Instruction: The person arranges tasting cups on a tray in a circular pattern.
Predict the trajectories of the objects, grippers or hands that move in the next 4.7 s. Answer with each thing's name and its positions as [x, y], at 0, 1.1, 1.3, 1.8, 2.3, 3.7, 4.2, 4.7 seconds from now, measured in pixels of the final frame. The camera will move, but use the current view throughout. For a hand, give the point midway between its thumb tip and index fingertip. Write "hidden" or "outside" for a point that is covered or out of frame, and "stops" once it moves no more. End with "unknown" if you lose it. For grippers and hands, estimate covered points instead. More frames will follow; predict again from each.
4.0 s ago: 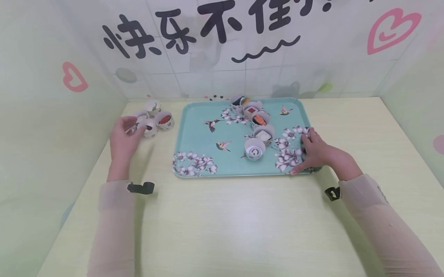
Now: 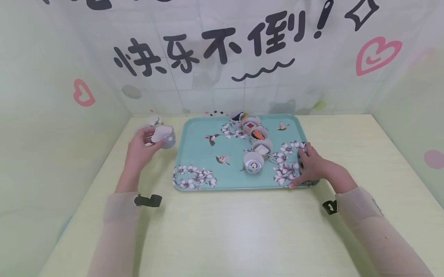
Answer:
tasting cup with yellow-centered sushi: [164, 137] [206, 147] [213, 150] [226, 158] [234, 161] stops
left hand: [153, 135] [198, 145] [204, 148] [219, 154] [226, 158] [199, 146] [177, 136] [152, 131]

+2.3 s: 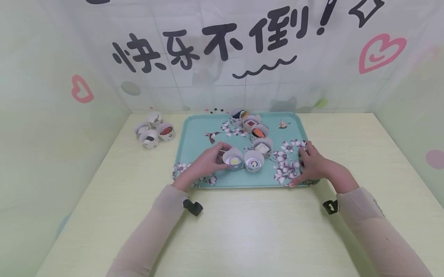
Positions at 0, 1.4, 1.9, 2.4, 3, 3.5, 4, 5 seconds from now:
left hand: [226, 157] [198, 144] [176, 134] [152, 129] [136, 133] [141, 138] stops

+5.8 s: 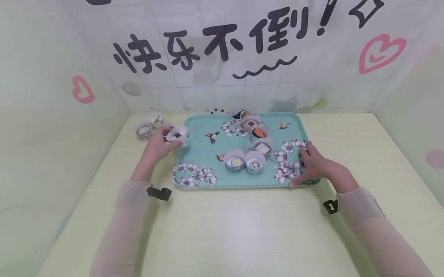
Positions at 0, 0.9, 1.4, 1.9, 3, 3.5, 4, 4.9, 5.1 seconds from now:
tasting cup with seaweed-banded sushi: [178, 136] [212, 144] [219, 150] [221, 153] stops
left hand: [170, 135] [205, 142] [213, 148] [214, 152] [203, 147] [184, 135] [164, 126] [160, 128] [160, 129]

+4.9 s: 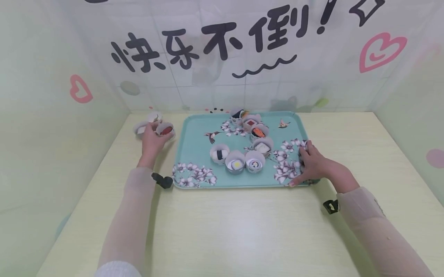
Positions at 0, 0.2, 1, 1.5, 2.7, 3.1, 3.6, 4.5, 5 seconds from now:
tasting cup with red sushi: [166, 131] [165, 131] [170, 129] [183, 130] [211, 142] stops
left hand: [159, 128] [159, 129] [161, 126] [175, 128] [204, 141] [205, 144] [201, 141] [171, 124] [139, 117]

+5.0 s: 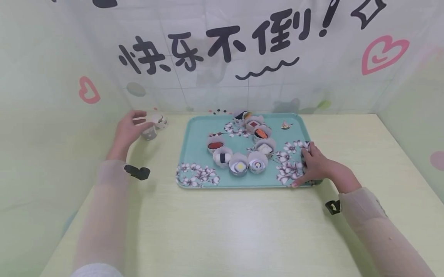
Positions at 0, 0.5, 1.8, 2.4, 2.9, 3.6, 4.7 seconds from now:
grayish tasting cup with white sushi: [148, 132] [148, 132] [147, 132] [148, 132] [151, 127] [166, 123] [205, 129]
left hand: [144, 117] [137, 118] [141, 130] [141, 129] [145, 125] [160, 121] [199, 127]

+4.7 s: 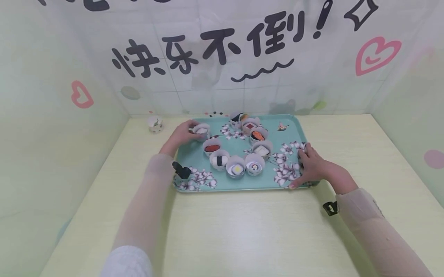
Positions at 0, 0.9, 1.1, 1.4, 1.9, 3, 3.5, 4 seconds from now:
grayish tasting cup with white sushi: [201, 132] [214, 136] stops
white tasting cup with pale sushi: [155, 124] [155, 124] [155, 124] [155, 124] hidden [154, 123] [163, 119] hidden
left hand: [195, 130] [202, 134] [200, 132] [189, 123] [157, 112] [148, 122] [157, 116] unknown

